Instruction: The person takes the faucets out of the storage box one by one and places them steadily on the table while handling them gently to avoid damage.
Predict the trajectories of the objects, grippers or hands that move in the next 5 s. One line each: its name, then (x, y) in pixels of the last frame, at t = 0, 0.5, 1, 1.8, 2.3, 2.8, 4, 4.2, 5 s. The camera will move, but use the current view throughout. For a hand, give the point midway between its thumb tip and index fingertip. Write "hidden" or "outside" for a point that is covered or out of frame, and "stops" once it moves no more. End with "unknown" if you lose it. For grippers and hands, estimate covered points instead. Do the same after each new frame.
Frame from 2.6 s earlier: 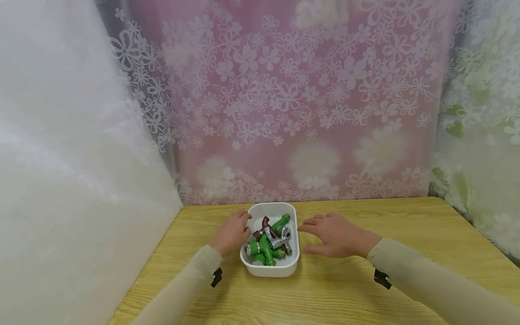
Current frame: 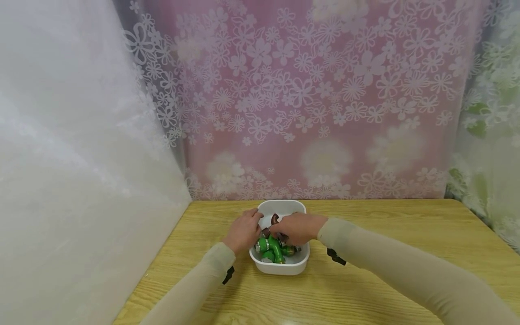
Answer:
silver metal faucet: (284, 239) (283, 239) (283, 235) (303, 220) (321, 221) (326, 229) (320, 233) stops
right hand: (286, 241) (286, 241) (285, 236) (301, 221) (317, 220) (323, 228) (319, 233) stops

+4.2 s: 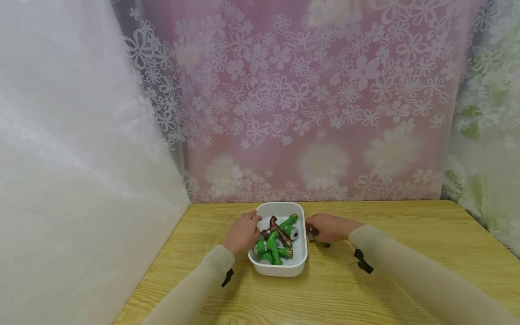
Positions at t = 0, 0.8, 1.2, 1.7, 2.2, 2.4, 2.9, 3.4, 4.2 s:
right hand: (314, 235) (313, 234) (315, 232) (307, 231) (291, 237) (283, 238) (271, 244) (273, 250) (272, 248)

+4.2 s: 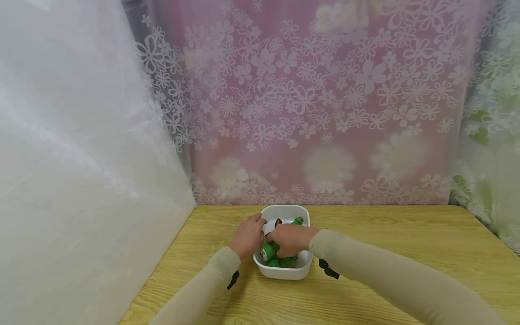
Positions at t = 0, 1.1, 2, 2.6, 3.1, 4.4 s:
green faucet: (274, 249) (300, 225) (330, 221) (340, 224) (347, 229) (346, 231)
right hand: (277, 250) (301, 227) (329, 223) (340, 227) (344, 232) (345, 233)

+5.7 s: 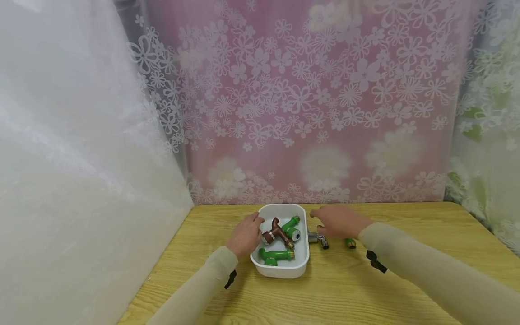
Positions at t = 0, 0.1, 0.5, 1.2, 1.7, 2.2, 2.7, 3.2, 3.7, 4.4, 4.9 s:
green faucet: (274, 256) (274, 256) (274, 256) (274, 256) (274, 256) (273, 257) (273, 257) (276, 254) (280, 244) (293, 234) (312, 227)
right hand: (318, 223) (314, 224) (300, 230) (279, 245) (275, 254) (274, 261) (276, 261) (280, 255) (284, 245) (295, 235) (315, 231)

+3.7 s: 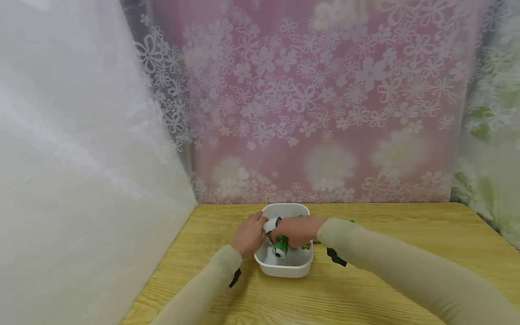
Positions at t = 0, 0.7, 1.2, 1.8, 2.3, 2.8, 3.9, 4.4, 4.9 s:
green faucet: (284, 244) (297, 233) (317, 227) (338, 224) (352, 221) (366, 221) (370, 229) stops
right hand: (288, 245) (299, 235) (319, 231) (339, 227) (353, 226) (365, 226) (372, 229) stops

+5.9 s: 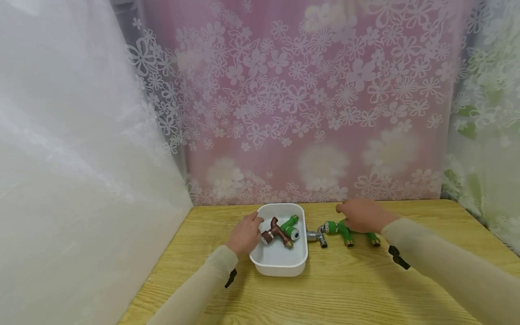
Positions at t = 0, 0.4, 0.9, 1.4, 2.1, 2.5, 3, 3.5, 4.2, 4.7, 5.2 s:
copper-brown faucet: (275, 230) (275, 230) (275, 230) (275, 230) (273, 233) (273, 233) (272, 233) (271, 233) (276, 228) (282, 225) (291, 221)
right hand: (345, 217) (323, 217) (299, 223) (285, 226) (277, 231) (278, 233) (278, 234) (278, 233) (280, 230) (287, 229) (295, 226)

